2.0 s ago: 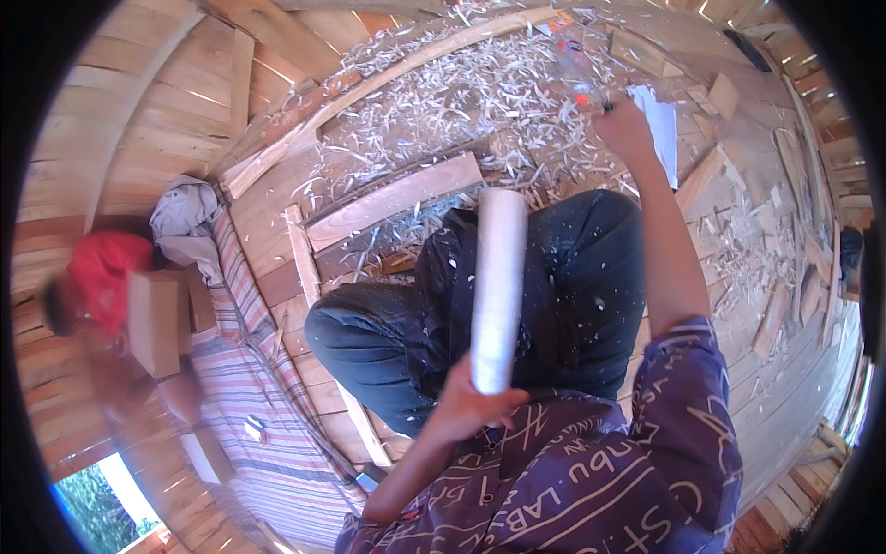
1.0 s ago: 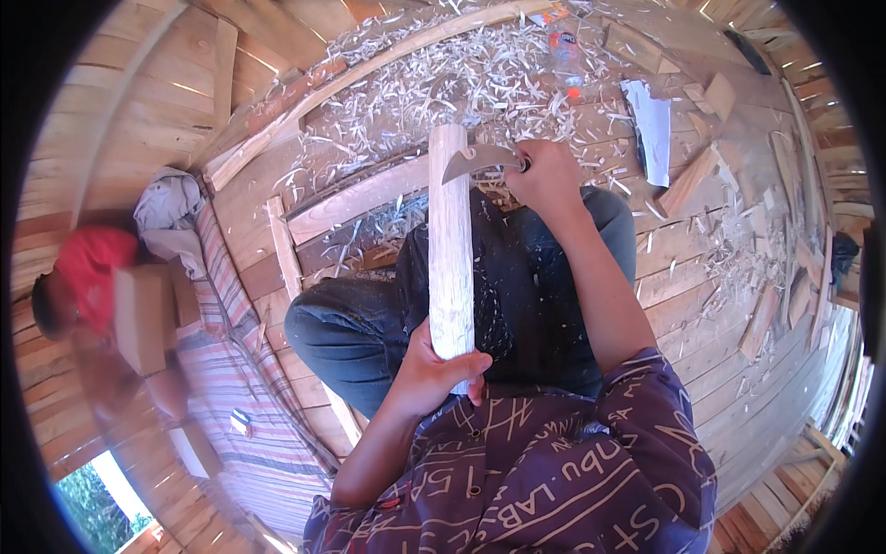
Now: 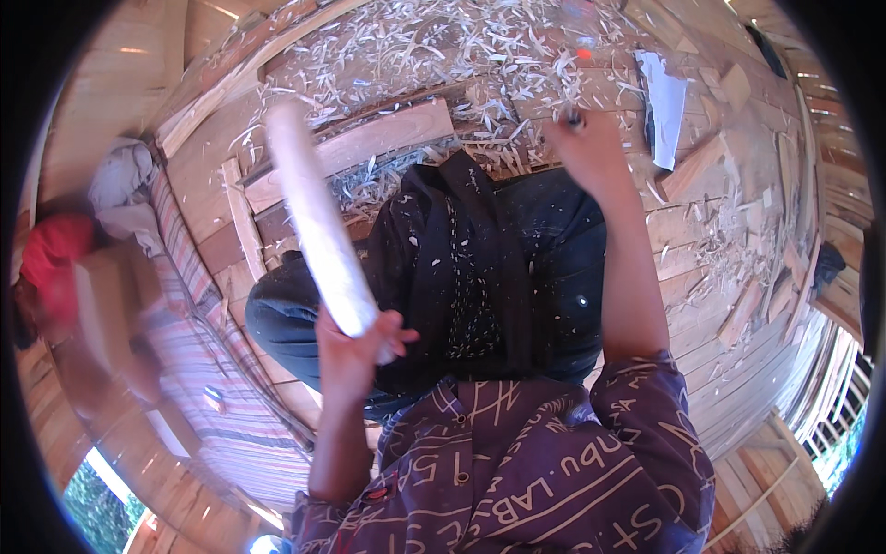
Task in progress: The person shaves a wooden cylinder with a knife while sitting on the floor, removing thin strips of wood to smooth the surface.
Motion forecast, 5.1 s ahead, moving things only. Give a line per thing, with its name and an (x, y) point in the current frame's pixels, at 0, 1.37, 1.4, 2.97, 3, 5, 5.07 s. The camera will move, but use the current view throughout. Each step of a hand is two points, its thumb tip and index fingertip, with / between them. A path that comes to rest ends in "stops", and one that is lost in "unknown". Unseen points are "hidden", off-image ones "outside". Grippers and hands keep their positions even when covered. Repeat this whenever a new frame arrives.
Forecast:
pale wooden stick: (317, 222) (444, 314) (437, 313) (435, 172) (431, 172) (431, 96) (611, 233)
curved-blade knife: (565, 105) (547, 241) (551, 237) (539, 50) (531, 52) outside hidden
left hand: (398, 316)/(377, 299) (445, 407)/(441, 361) (441, 407)/(435, 360) (442, 310)/(438, 289) (441, 315)/(438, 292) (457, 298)/(457, 267) (491, 348)/(500, 322)
right hand: (547, 127)/(562, 140) (539, 289)/(557, 289) (539, 286)/(558, 286) (555, 78)/(613, 102) (548, 86)/(606, 107) outside/(639, 12) unknown

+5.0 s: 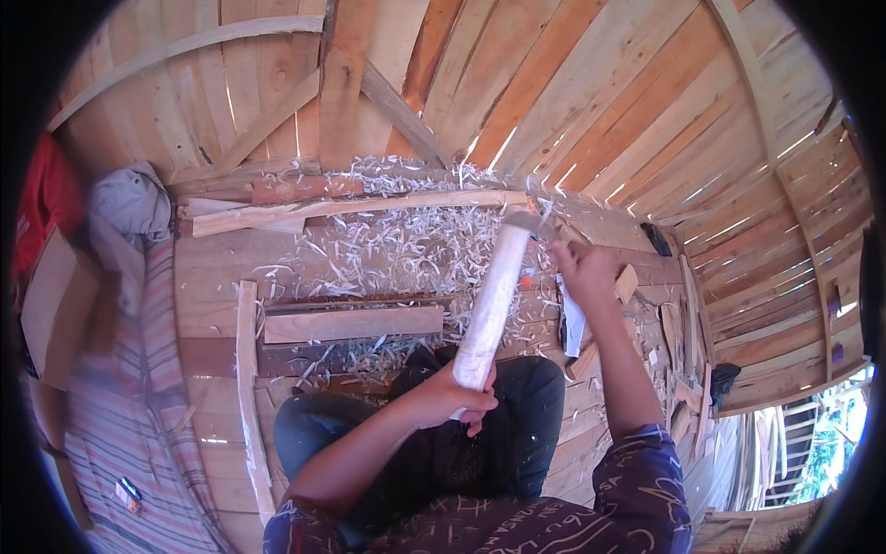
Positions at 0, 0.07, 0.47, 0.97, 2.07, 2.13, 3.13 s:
pale wooden stick: (491, 310) (565, 377) (466, 285) (491, 286) (474, 307) (473, 305) (441, 266)
curved-blade knife: (539, 229) (611, 185) (491, 313) (624, 225) (480, 281) (482, 274) (512, 352)
left hand: (492, 417)/(490, 401) (502, 452)/(507, 435) (473, 386)/(461, 372) (489, 387)/(485, 370) (484, 399)/(474, 386) (484, 395)/(475, 383) (462, 340)/(450, 326)
right hand: (554, 254)/(578, 268) (612, 191)/(613, 227) (509, 321)/(537, 326) (623, 237)/(625, 267) (497, 293)/(527, 295) (498, 279)/(529, 280) (523, 370)/(539, 384)

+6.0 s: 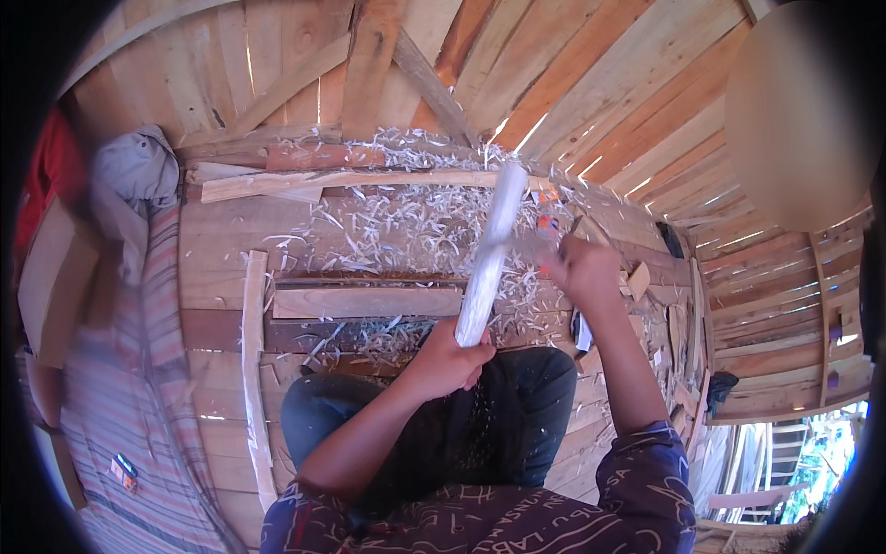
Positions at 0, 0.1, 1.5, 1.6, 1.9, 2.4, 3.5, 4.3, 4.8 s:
pale wooden stick: (490, 258) (495, 267) (460, 250) (453, 242) (484, 269) (503, 293) (481, 267) (482, 276) (475, 285)
curved-blade knife: (526, 247) (539, 211) (629, 219) (605, 232) (522, 328) (513, 316) (526, 229) (538, 343) (541, 346)
left hand: (492, 350)/(483, 349) (497, 365)/(488, 362) (480, 325)/(471, 327) (473, 314)/(468, 320) (489, 327)/(478, 308) (504, 367)/(500, 342) (492, 351)/(482, 332) (472, 346)/(471, 324) (468, 342)/(459, 341)
right hand: (528, 262)/(568, 265) (579, 211)/(600, 234) (651, 202)/(654, 232) (612, 251)/(623, 275) (535, 344)/(547, 359) (538, 317)/(565, 322) (540, 240)/(579, 248) (545, 357)/(557, 370) (548, 362)/(556, 368)

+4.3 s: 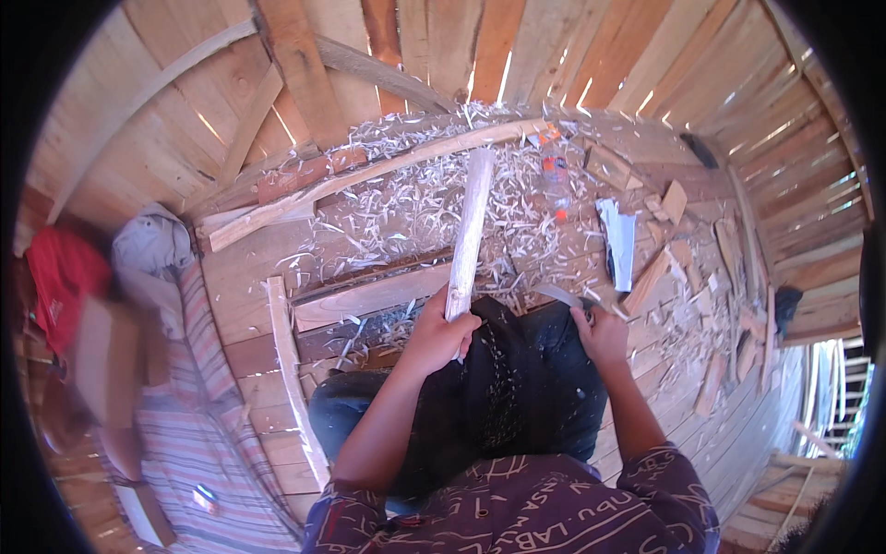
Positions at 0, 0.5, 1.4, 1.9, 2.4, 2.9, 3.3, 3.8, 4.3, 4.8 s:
pale wooden stick: (469, 244) (471, 254) (536, 343) (572, 317) (617, 373) (548, 320) (591, 343) (545, 319) (640, 408) (526, 315)
curved-blade knife: (565, 296) (566, 299) (625, 202) (560, 315) (651, 170) (549, 336) (556, 335) (564, 335) (661, 194) (554, 334)
left hand: (475, 318)/(472, 295) (477, 314)/(469, 315) (547, 438)/(540, 418) (568, 412)/(558, 399) (597, 471)/(594, 448) (556, 398)/(544, 367) (579, 435)/(590, 405) (547, 413)/(539, 394) (593, 480)/(590, 456) (543, 397)/(527, 378)
right hand: (574, 310)/(592, 322) (576, 315)/(590, 320) (621, 233)/(622, 239) (582, 327)/(584, 320) (637, 203)/(637, 212) (572, 347)/(579, 347) (605, 254)/(606, 251) (577, 349)/(581, 347) (645, 217)/(642, 225) (574, 348)/(579, 343)

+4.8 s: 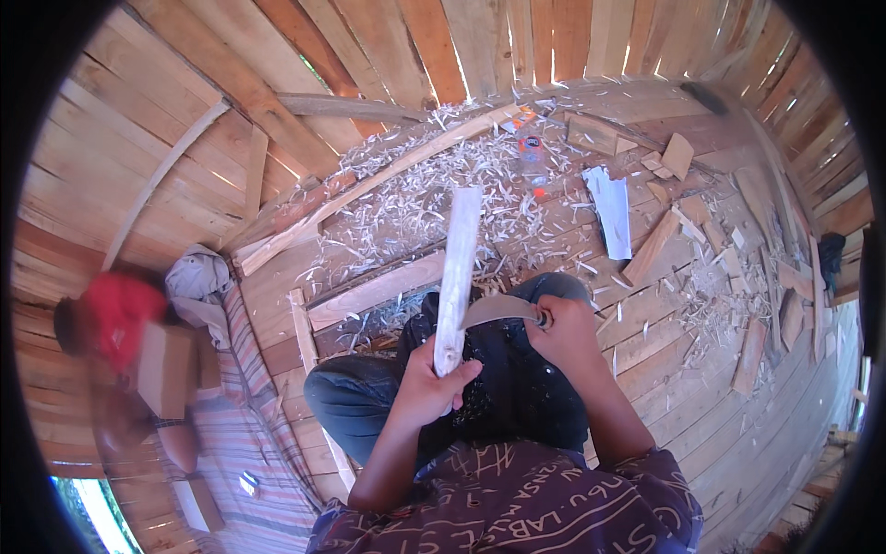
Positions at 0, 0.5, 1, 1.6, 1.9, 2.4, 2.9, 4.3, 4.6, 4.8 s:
pale wooden stick: (455, 287) (481, 292) (439, 283) (470, 300) (481, 294) (426, 293) (479, 303) (522, 352) (483, 313) (483, 323)
curved-blade knife: (507, 306) (518, 260) (554, 288) (520, 286) (524, 249) (589, 211) (519, 289) (641, 178) (525, 312) (512, 314)
left hand: (478, 365)/(467, 348) (494, 396)/(491, 358) (464, 363)/(451, 337) (507, 385)/(493, 368) (514, 387)/(499, 361) (463, 376)/(455, 355) (509, 402)/(502, 384) (511, 424)/(507, 410) (495, 395)/(487, 388) (500, 408)/(489, 394)
right hand: (530, 320)/(537, 314) (540, 255)/(546, 245) (552, 306)/(559, 309) (539, 292)/(544, 284) (535, 260)/(541, 251) (575, 226)/(582, 238) (540, 293)/(543, 288) (614, 201)/(614, 214) (541, 319)/(548, 317) (535, 316)/(540, 310)

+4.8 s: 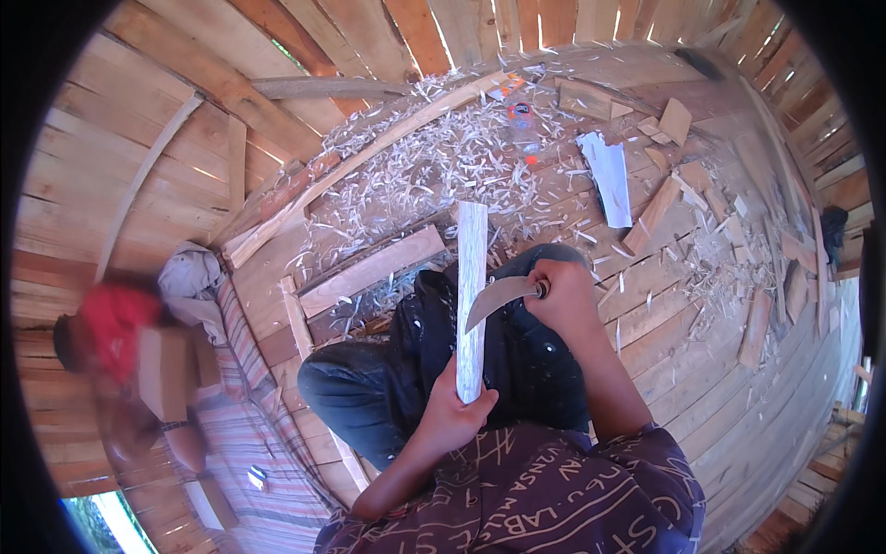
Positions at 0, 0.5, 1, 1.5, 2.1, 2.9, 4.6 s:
pale wooden stick: (472, 303) (510, 315) (485, 301) (506, 313) (480, 305) (484, 302) (426, 146)
curved-blade knife: (504, 291) (585, 192) (509, 305) (575, 220) (515, 301) (536, 271) (536, 257)
left hand: (495, 392)/(484, 379) (512, 412)/(505, 394) (497, 376)/(489, 360) (507, 394)/(491, 366) (500, 383)/(482, 354) (505, 386)/(497, 361) (440, 248)/(434, 214)
right hand: (528, 292)/(533, 285) (573, 210)/(579, 211) (536, 306)/(543, 302) (574, 230)/(579, 228) (541, 302)/(545, 294) (556, 272)/(564, 267) (558, 261)/(565, 261)

